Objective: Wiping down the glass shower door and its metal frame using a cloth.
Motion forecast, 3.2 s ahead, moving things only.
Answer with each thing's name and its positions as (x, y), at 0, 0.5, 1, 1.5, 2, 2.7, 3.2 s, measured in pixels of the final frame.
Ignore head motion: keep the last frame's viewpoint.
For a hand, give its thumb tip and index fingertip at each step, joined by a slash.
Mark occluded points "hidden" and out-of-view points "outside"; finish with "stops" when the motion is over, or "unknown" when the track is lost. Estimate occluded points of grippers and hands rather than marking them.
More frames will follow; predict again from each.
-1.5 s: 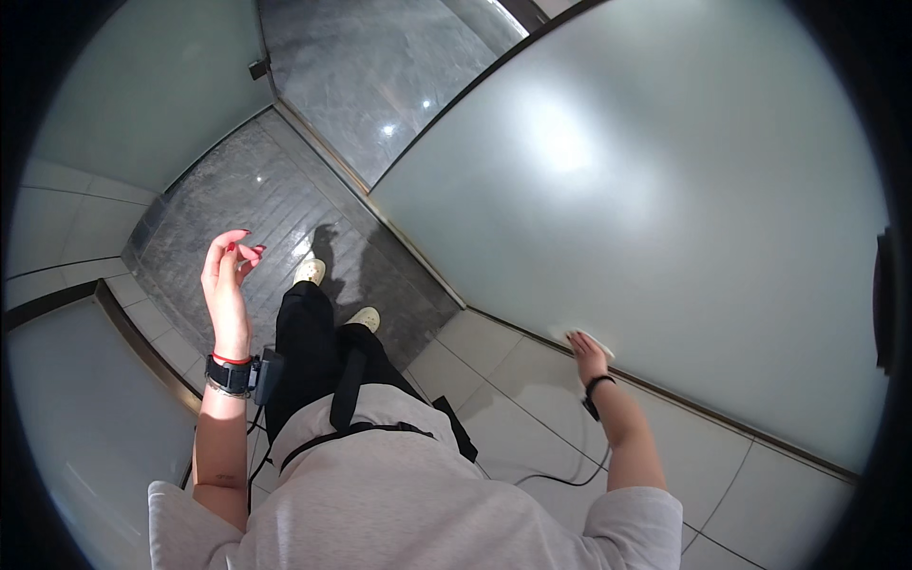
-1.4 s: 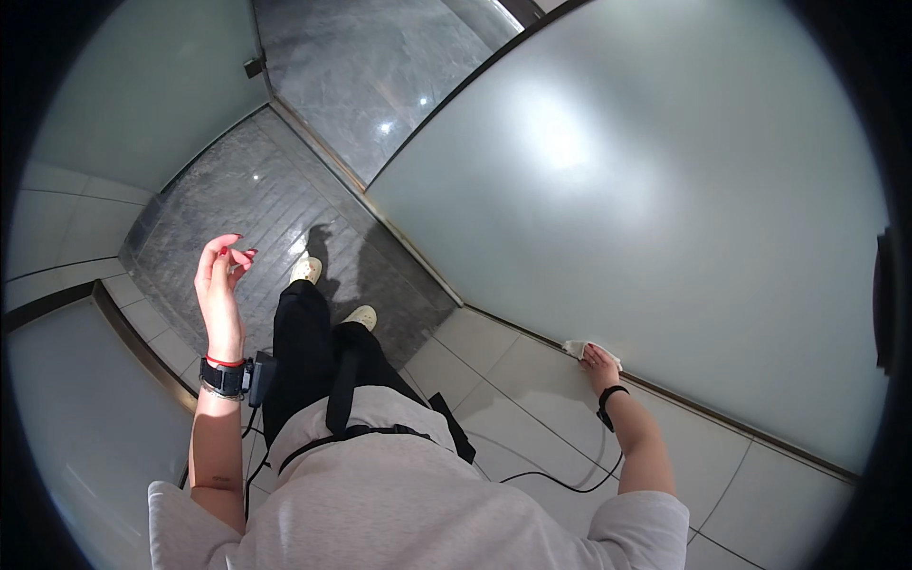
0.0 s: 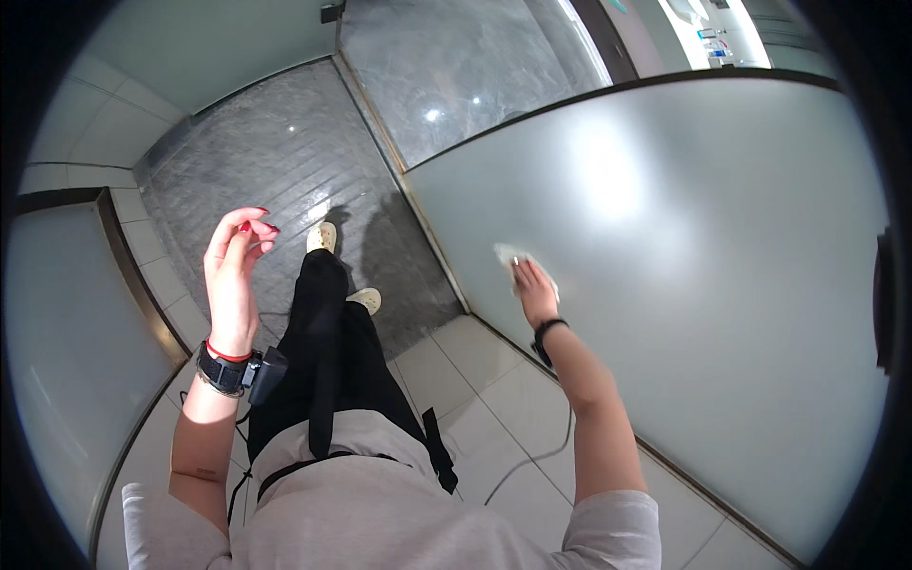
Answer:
small white cloth: (523, 269) (494, 242) (512, 283) (498, 263) (547, 328) (508, 298) (515, 290)
left hand: (247, 225)/(263, 213) (228, 252)/(239, 237) (242, 262)/(250, 249) (245, 261)/(253, 247) (212, 255)/(217, 240) (204, 265)/(212, 252) (241, 263)/(250, 252)
right hand: (526, 287)/(519, 266) (497, 261)/(491, 242) (509, 300)/(506, 283) (496, 278)/(491, 256) (545, 328)/(535, 312) (509, 315)/(505, 293) (513, 293)/(505, 276)

